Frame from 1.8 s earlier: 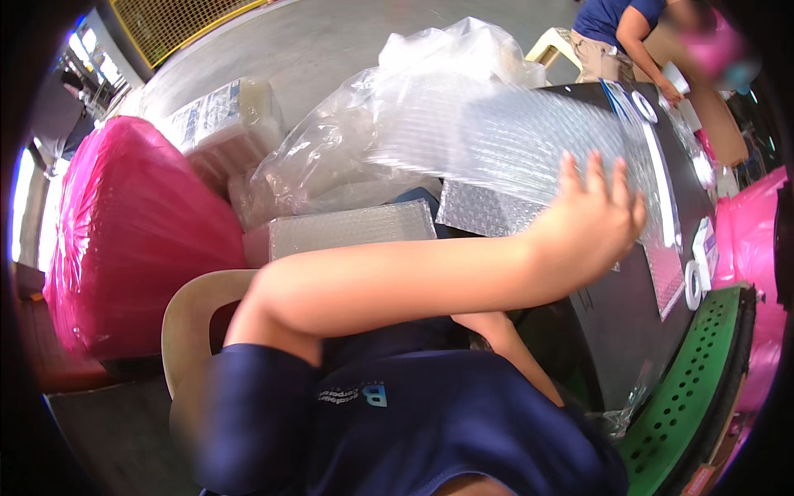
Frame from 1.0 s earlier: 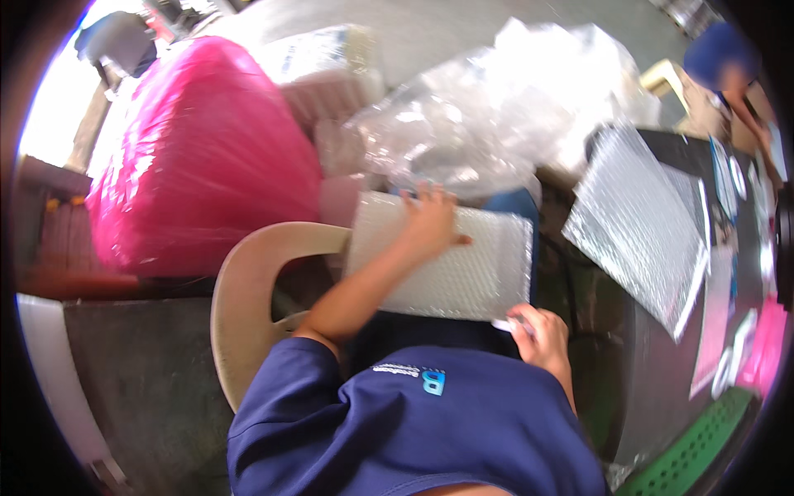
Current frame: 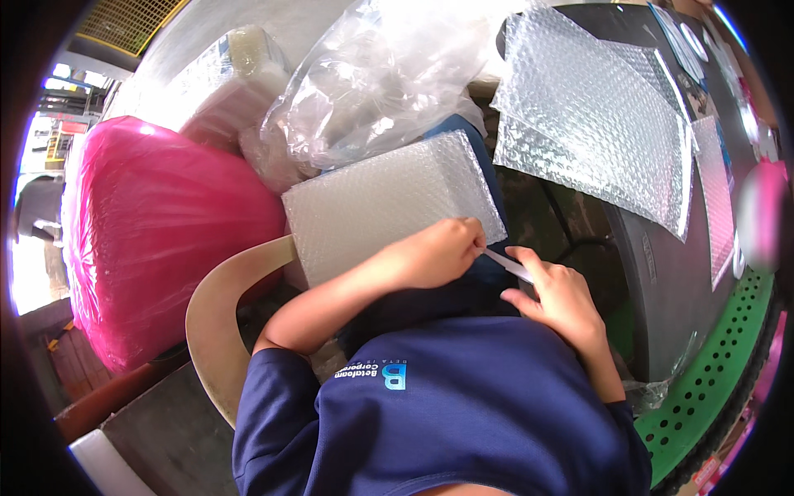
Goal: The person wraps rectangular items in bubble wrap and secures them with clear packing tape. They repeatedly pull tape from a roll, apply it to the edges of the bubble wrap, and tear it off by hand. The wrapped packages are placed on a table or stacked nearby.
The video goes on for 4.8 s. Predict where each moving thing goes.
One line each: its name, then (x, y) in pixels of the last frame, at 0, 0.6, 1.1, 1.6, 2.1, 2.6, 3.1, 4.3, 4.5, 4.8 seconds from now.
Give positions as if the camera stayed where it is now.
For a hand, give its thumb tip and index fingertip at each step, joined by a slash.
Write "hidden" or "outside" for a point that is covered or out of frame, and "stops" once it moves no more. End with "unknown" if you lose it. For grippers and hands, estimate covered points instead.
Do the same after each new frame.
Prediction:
white tape roll: (526, 275) (531, 278) (547, 267) (533, 258) (537, 262) hidden hidden hidden hidden hidden
left hand: (476, 250)/(475, 245) (488, 189)/(484, 168) (506, 216)/(490, 222) (498, 221)/(498, 243) (469, 151)/(466, 150) (447, 128)/(443, 125) (454, 137)/(448, 137) (454, 137)/(443, 129) (454, 139)/(441, 127) (453, 139)/(446, 132)
right hand: (506, 298)/(514, 256) (540, 262)/(527, 237) (554, 258)/(542, 224) (547, 262)/(530, 225) (530, 264)/(521, 237) (515, 278)/(503, 246) (518, 280)/(507, 246) (516, 274)/(510, 245) stops

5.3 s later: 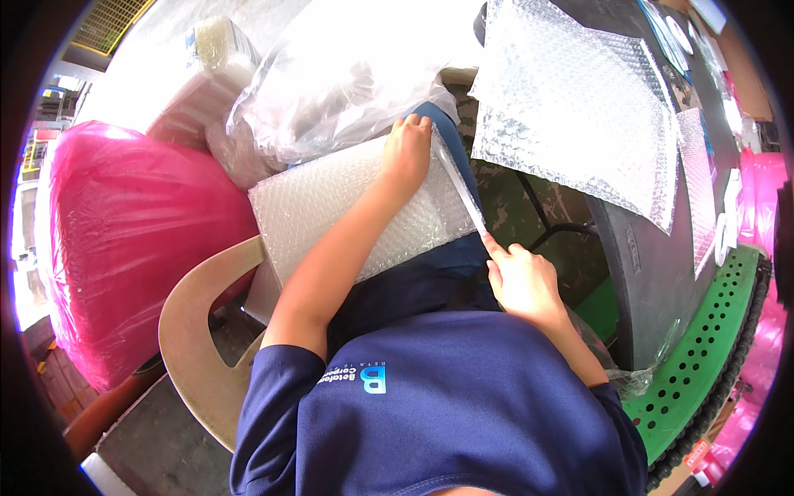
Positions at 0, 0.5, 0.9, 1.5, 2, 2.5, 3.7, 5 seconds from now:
white tape roll: hidden hidden (499, 252) (513, 239) (525, 228) hidden hidden (498, 258)
clear bubble wrap pouch: (365, 211) (365, 211) (355, 208) (352, 212) (355, 208) (359, 217) (614, 96) (614, 96)
left hand: (428, 130)/(424, 131) (461, 196)/(423, 147) (467, 237)/(472, 214) (462, 232)/(462, 227) (461, 234)/(461, 226) (403, 248)/(411, 211) (567, 183)/(579, 158) (515, 266)/(520, 262)
right hand: (492, 265)/(486, 236) (491, 265)/(485, 235) (503, 244)/(495, 233) (474, 237)/(477, 234) (482, 252)/(488, 256) (490, 238)/(482, 210) (478, 240)/(472, 209) (499, 248)/(497, 204)

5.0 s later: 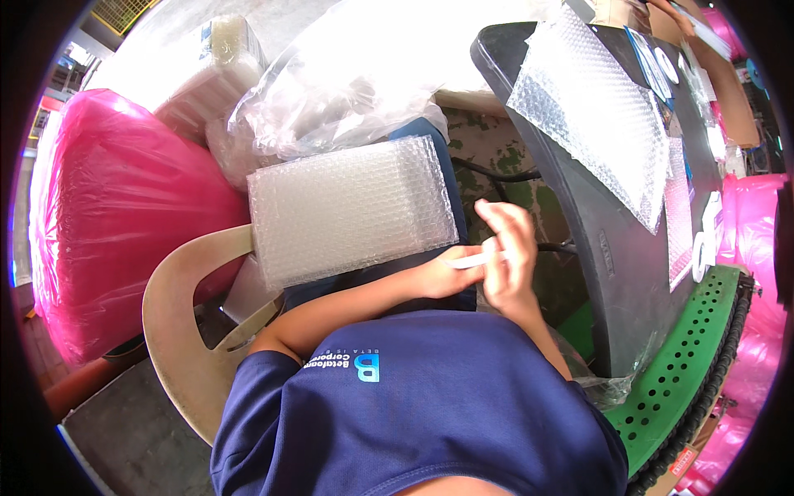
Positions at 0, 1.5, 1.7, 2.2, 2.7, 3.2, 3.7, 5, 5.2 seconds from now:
white tape roll: (478, 260) (471, 260) hidden hidden hidden hidden (469, 259) (473, 250) (506, 238)
left hand: (494, 270)/(499, 269) (411, 141)/(409, 138) (415, 148)/(411, 144) (415, 145)/(408, 142) (415, 145)/(409, 142) (416, 144)/(411, 141) (443, 199)/(444, 174) (443, 243)/(447, 238) (440, 241)/(445, 236)
right hand: (479, 247)/(479, 208) (462, 269)/(460, 237) (453, 286)/(450, 250) (454, 282)/(452, 246) (454, 281)/(455, 248) (452, 281)/(453, 247) (471, 261)/(467, 245) (457, 248)/(462, 242) (454, 248)/(459, 246)

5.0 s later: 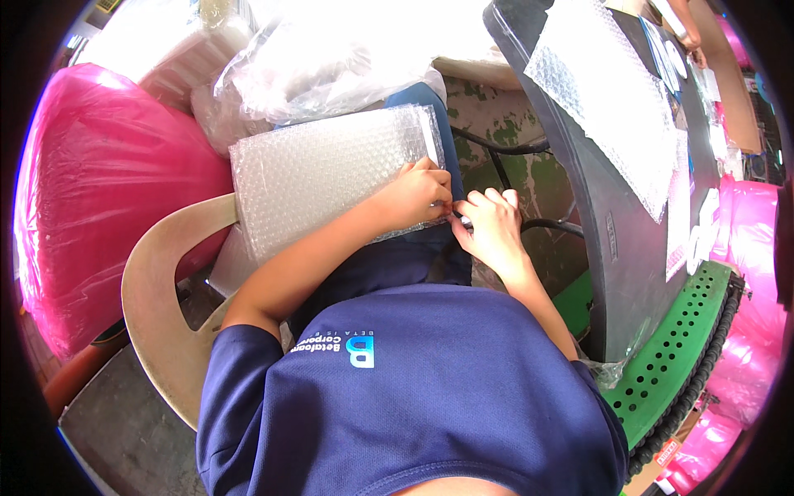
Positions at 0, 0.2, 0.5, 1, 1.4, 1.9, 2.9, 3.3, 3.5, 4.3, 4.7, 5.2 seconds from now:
white tape roll: (471, 223) (506, 212) (501, 208) (504, 233) (490, 236) (470, 240) (463, 220) (488, 205) (490, 203) (480, 207) (492, 216) (500, 200)
clear bubble wrap pouch: (337, 182) (337, 182) (336, 184) (336, 187) (464, 81) (615, 91) stops
left hand: (440, 214)/(444, 208) (437, 212)/(442, 207) (437, 211)/(443, 207) (408, 238)/(430, 198) (581, 167)/(629, 85) (613, 219)/(640, 176) (375, 160)/(377, 138) (312, 392)/(344, 346) (319, 376)/(355, 341) (325, 375)/(377, 386) (342, 91)/(325, 44) (329, 163)/(324, 122)
right hand: (455, 220)/(460, 214) (452, 220)/(456, 218) (452, 223)/(457, 225) (496, 225)/(500, 229) (463, 224)/(468, 227) (479, 209)/(483, 215) (487, 213)/(483, 201) (513, 208)/(509, 202) (514, 208)/(511, 203) (500, 209)/(500, 205) (507, 217)/(509, 215) (511, 197)/(514, 202)

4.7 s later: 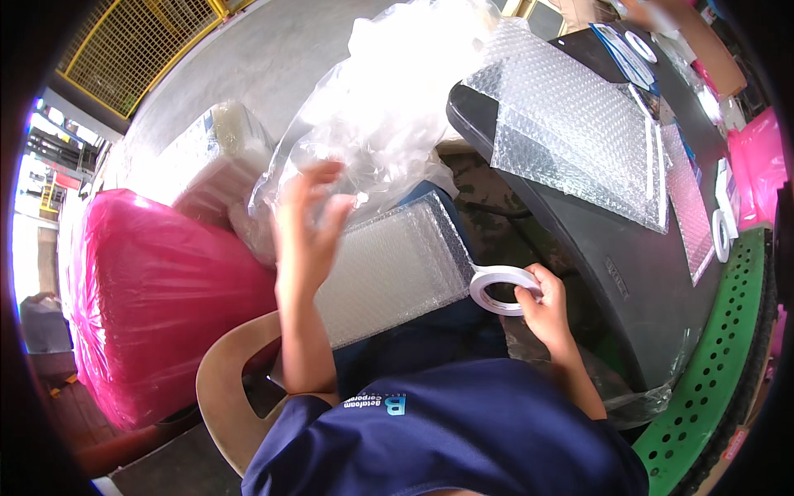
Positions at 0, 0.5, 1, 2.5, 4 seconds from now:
white tape roll: (505, 290) (507, 275) (482, 292) hidden (477, 293)
clear bubble wrap pouch: (378, 273) (378, 286) (368, 297) stops
left hand: (345, 226)/(322, 190) (357, 274)/(345, 239) (431, 269)/(431, 267) unknown
right hand: (519, 287)/(520, 285) (515, 270)/(520, 272) (480, 291)/(483, 286) (473, 315)/(468, 293) (474, 293)/(478, 287)

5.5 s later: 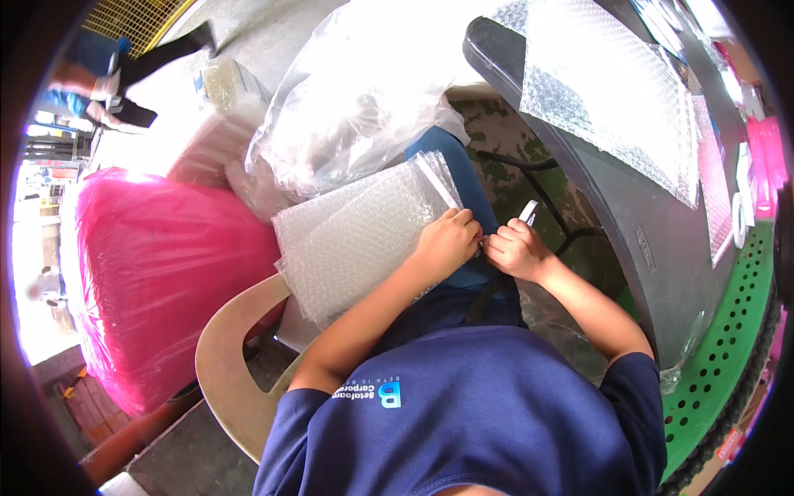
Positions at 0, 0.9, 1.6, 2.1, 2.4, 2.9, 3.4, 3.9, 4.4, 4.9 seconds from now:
white tape roll: (526, 217) (526, 254) (509, 251) (494, 247) (507, 216) (481, 233) (531, 224) (515, 243) (515, 246) (527, 258)
clear bubble wrap pouch: (376, 246) (376, 249) (603, 48) (609, 64) stops
clear bubble wrap pouch: hidden hidden (368, 235) (368, 235) (368, 235) (368, 235) (397, 225) (405, 236) stops
left hand: (473, 241)/(474, 237) (432, 285)/(428, 236) (651, 145)/(664, 102) (488, 277)/(488, 254) (505, 264)/(512, 247) (439, 225)/(460, 220) (415, 208)/(376, 169) (456, 186)/(459, 194) (456, 191)/(454, 186) (445, 144)/(436, 130)
right hand: (491, 251)/(495, 251) (522, 234)/(521, 232) (500, 242)/(498, 241) (512, 210)/(494, 208) (464, 251)/(457, 215) (515, 218)/(497, 216) (560, 215)/(552, 229) (529, 242)/(526, 238) (518, 249)/(518, 238) (525, 260)/(518, 240)

